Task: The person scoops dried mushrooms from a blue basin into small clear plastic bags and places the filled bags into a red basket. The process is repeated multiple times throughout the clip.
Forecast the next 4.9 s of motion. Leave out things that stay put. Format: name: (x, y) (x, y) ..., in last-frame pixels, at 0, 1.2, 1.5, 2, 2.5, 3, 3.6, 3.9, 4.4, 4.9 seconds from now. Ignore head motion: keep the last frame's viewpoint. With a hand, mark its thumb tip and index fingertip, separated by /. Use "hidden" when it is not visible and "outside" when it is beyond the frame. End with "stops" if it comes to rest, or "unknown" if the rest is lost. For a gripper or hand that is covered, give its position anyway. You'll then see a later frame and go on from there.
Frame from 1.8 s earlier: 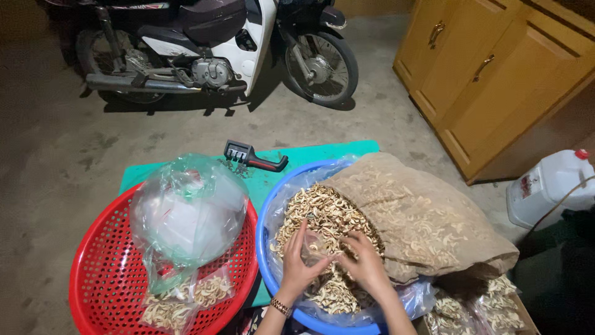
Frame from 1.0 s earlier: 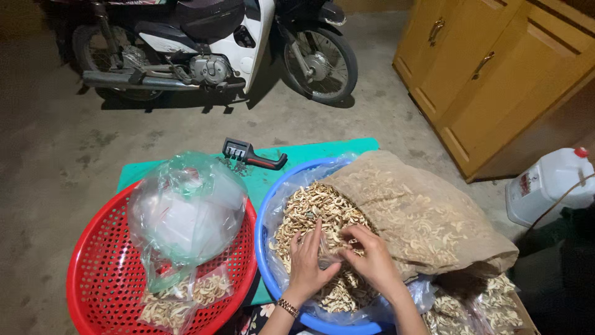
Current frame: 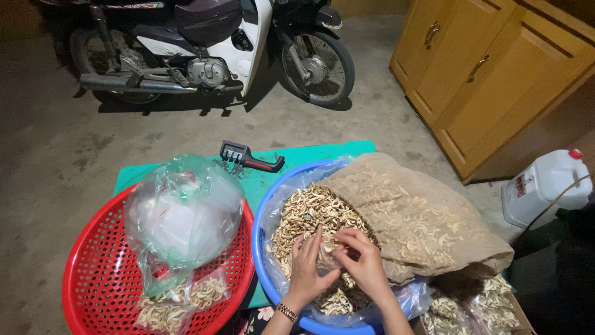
small clear zip bag: (328, 251) (328, 250) (323, 249) (318, 253) (314, 256) (302, 254) (293, 254) (204, 288) (183, 307) (183, 307)
left hand: (338, 271)/(318, 225) (334, 271)/(304, 224) (318, 254)/(311, 234) (312, 252)/(314, 243) (294, 247)/(308, 241) (301, 255)/(305, 245) (285, 260)/(286, 249) (206, 286)/(208, 278) (195, 285)/(171, 276) (190, 237)/(181, 230)
right hand: (336, 253)/(334, 237) (341, 251)/(338, 251) (346, 249)/(340, 245) (340, 255)/(332, 246) (338, 257)/(332, 250) (335, 253)/(334, 250) (338, 251)/(336, 247) (350, 243)/(348, 239) (338, 252)/(343, 228) (328, 260)/(332, 230)

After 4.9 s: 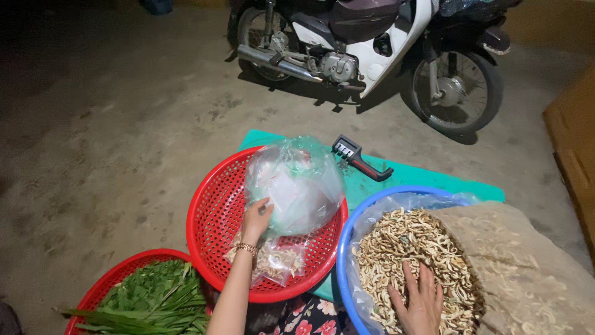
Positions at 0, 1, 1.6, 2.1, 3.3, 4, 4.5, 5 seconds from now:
small clear zip bag: hidden (367, 273) (378, 293) (378, 290) (381, 290) (381, 292) (368, 286) (366, 274)
left hand: (274, 204)/(269, 195) (355, 289)/(335, 244) (381, 330)/(402, 266) (389, 326)/(396, 262) (391, 326)/(397, 262) (392, 320)/(399, 272) (388, 319)/(385, 262) (380, 299)/(372, 251)
right hand: (390, 289)/(407, 263) (390, 295)/(386, 294) (387, 301)/(385, 304) (392, 296)/(388, 292) (391, 295)/(390, 291) (377, 297)/(380, 280) (377, 288)/(377, 286) (400, 258)/(419, 234)

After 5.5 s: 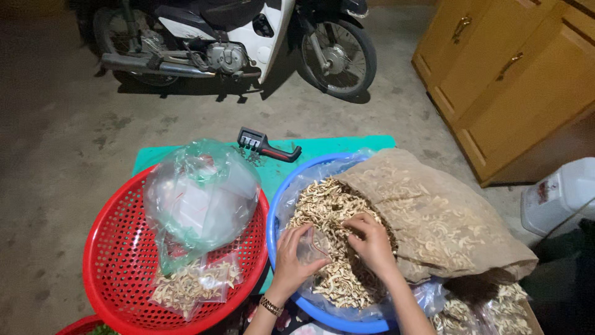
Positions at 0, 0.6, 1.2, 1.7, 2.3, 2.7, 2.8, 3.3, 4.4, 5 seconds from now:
small clear zip bag: (312, 248) (324, 247) (332, 249) (330, 249) (317, 244) (321, 244) (324, 246) (328, 245) (338, 245) (329, 243)
left hand: (328, 261)/(310, 225) (339, 266)/(326, 224) (346, 266)/(339, 225) (345, 268)/(337, 225) (332, 256)/(316, 221) (335, 259)/(319, 221) (337, 261)/(324, 221) (338, 263)/(327, 220) (347, 256)/(337, 213) (343, 253)/(313, 211)
right hand: (350, 238)/(345, 224) (345, 250)/(340, 220) (348, 246)/(343, 234) (344, 246)/(341, 232) (339, 268)/(335, 235) (350, 250)/(350, 233) (350, 249)/(349, 232) (346, 252)/(340, 227) (341, 245)/(333, 241) (342, 271)/(341, 246)

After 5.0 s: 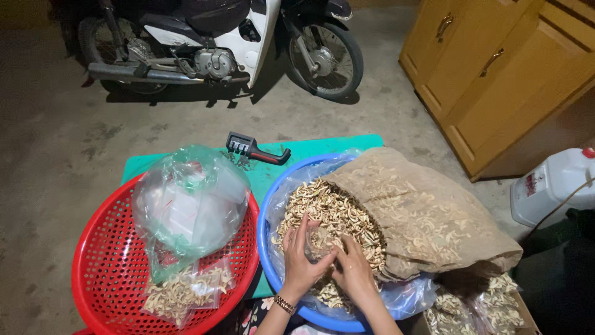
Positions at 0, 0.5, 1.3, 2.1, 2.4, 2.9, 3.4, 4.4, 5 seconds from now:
small clear zip bag: (321, 244) (324, 246) (325, 253) (319, 246) (310, 252) (288, 246) (292, 251) (300, 254) (312, 261)
left hand: (335, 253)/(304, 213) (337, 260)/(309, 216) (336, 267)/(324, 229) (312, 251)/(309, 237) (307, 258)/(311, 250) (278, 253)/(278, 241) (281, 259)/(280, 247) (290, 260)/(293, 249) (306, 266)/(309, 254)
right hand: (336, 271)/(334, 247) (345, 241)/(344, 231) (337, 262)/(335, 243) (343, 250)/(334, 245) (326, 268)/(319, 256) (334, 269)/(335, 241) (344, 245)/(346, 235) (335, 255)/(331, 248) (333, 262)/(321, 254)

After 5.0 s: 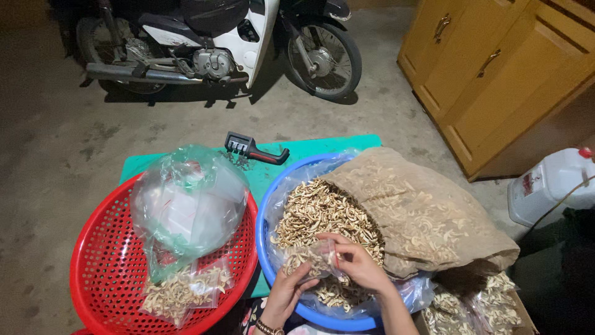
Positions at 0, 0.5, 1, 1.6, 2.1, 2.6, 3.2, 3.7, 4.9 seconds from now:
small clear zip bag: (311, 260) (310, 254) (314, 262) (311, 256) (305, 252) (255, 267) (226, 269) (213, 265) (213, 265)
left hand: (305, 265)/(308, 253) (299, 262)/(302, 252) (307, 268)/(310, 257) (306, 266)/(309, 256) (281, 253)/(298, 247) (236, 262)/(255, 252) (221, 265)/(211, 258) (198, 249)/(189, 240) (174, 208)/(171, 206)
right hand: (332, 261)/(320, 253) (342, 251)/(342, 243) (335, 259)/(326, 250) (331, 264)/(322, 250) (336, 254)/(331, 250) (335, 256)/(332, 255) (334, 254)/(337, 231) (332, 256)/(333, 232) (327, 256)/(329, 233)

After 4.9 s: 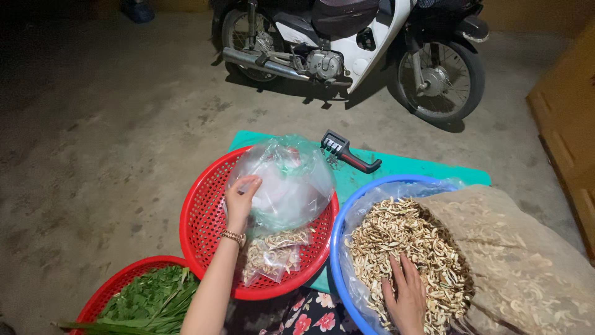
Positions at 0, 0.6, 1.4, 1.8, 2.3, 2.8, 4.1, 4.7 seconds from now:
small clear zip bag: (284, 240) (284, 240) (274, 242) (294, 245) (297, 245) (294, 245) (300, 244) (301, 245)
small clear zip bag: (263, 191) (362, 279) (372, 282) (372, 282) (372, 283) (371, 282) (379, 277) (378, 274)
left hand: (261, 181)/(258, 179) (357, 257)/(359, 256) (300, 238)/(312, 223) (297, 231)/(303, 225) (296, 238)/(293, 222) (289, 243)/(287, 233) (311, 262)/(316, 246) (375, 303)/(366, 233)
right hand: (384, 280)/(393, 257) (369, 286)/(371, 269) (388, 288)/(387, 282) (388, 288)/(386, 282) (388, 289)/(388, 283) (388, 288)/(386, 283) (396, 284)/(395, 277) (386, 286)/(382, 277)

